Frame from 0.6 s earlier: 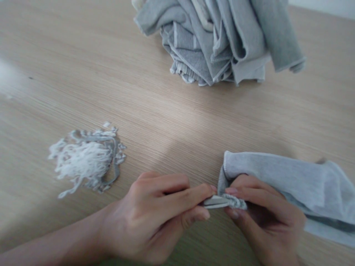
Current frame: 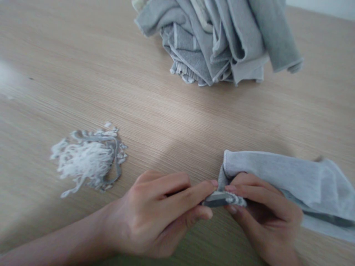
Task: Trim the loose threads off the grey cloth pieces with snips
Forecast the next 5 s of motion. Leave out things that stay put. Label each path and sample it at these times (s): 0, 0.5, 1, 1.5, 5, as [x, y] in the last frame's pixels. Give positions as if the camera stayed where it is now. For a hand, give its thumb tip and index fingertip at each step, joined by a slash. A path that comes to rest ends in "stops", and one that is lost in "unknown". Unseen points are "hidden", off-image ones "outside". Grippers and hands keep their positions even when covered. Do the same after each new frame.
purple-handled thread snips: [206, 201] [209, 197] [196, 197] [170, 182] hidden
grey cloth piece: [288, 183] [288, 184] [294, 192] [303, 201] [268, 191]
left hand: [205, 212]/[216, 186] [207, 208]/[218, 188] [194, 206]/[209, 188] [183, 186]/[197, 181] unknown
right hand: [222, 202]/[225, 193] [222, 201]/[224, 193] [221, 199]/[223, 195] [219, 194]/[221, 192] [273, 155]/[259, 151]

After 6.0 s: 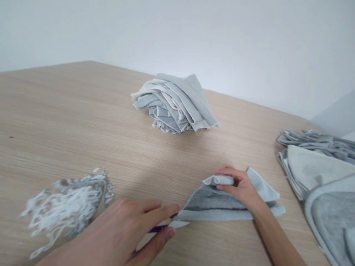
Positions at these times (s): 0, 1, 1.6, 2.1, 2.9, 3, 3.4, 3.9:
purple-handled thread snips: hidden [177, 195] [171, 190] [172, 191] [150, 196] [150, 198] [148, 210] [153, 213]
grey cloth piece: [229, 199] [228, 198] [230, 198] [229, 197] [226, 203] [225, 203] [215, 204] [216, 204]
right hand: [219, 187]/[216, 176] [227, 175]/[224, 188] [226, 176]/[222, 186] [222, 176]/[216, 179] [192, 224]/[182, 219] [182, 234]/[175, 226] [184, 235]/[174, 233] [188, 229]/[181, 230]

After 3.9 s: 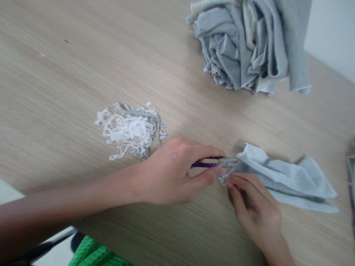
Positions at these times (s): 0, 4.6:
purple-handled thread snips: [214, 163] outside
grey cloth piece: [282, 180] [313, 189]
left hand: [223, 173]/[230, 161] outside
right hand: [232, 187]/[227, 185] [342, 234]/outside

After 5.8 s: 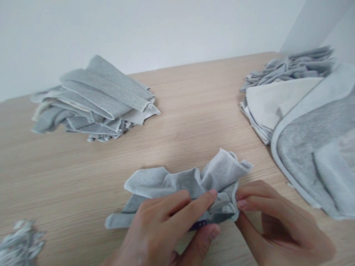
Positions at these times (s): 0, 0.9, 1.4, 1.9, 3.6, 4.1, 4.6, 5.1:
purple-handled thread snips: [203, 219] [209, 215] [209, 213] [207, 212] hidden hidden hidden [188, 225]
grey cloth piece: [183, 186] [183, 188] [184, 190] [181, 189] [176, 200] [173, 202] [180, 198] [178, 189]
left hand: [212, 224]/[218, 196] [207, 223]/[215, 200] [210, 222]/[221, 205] [205, 214]/[218, 206] unknown
right hand: [237, 207]/[238, 212] [234, 206]/[236, 206] [234, 206]/[236, 207] [233, 206]/[231, 208] [235, 213]/[232, 217] [229, 218]/[226, 222] [230, 216]/[225, 221] [233, 216]/[227, 226]

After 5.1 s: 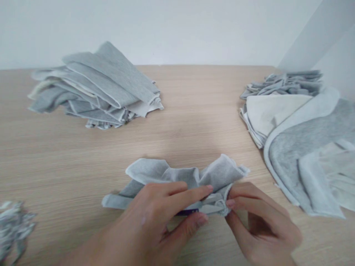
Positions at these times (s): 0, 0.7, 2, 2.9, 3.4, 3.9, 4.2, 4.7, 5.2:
purple-handled thread snips: [192, 208] [200, 210] [204, 208] [156, 200] [153, 211] [150, 222] [182, 209] [187, 208] [196, 208]
grey cloth piece: [182, 179] [180, 181] [179, 185] [186, 189] [175, 191] [179, 186] [178, 180] [177, 182] [177, 183]
left hand: [199, 214]/[213, 190] [203, 219]/[212, 193] [201, 219]/[215, 203] [158, 205]/[175, 189] unknown

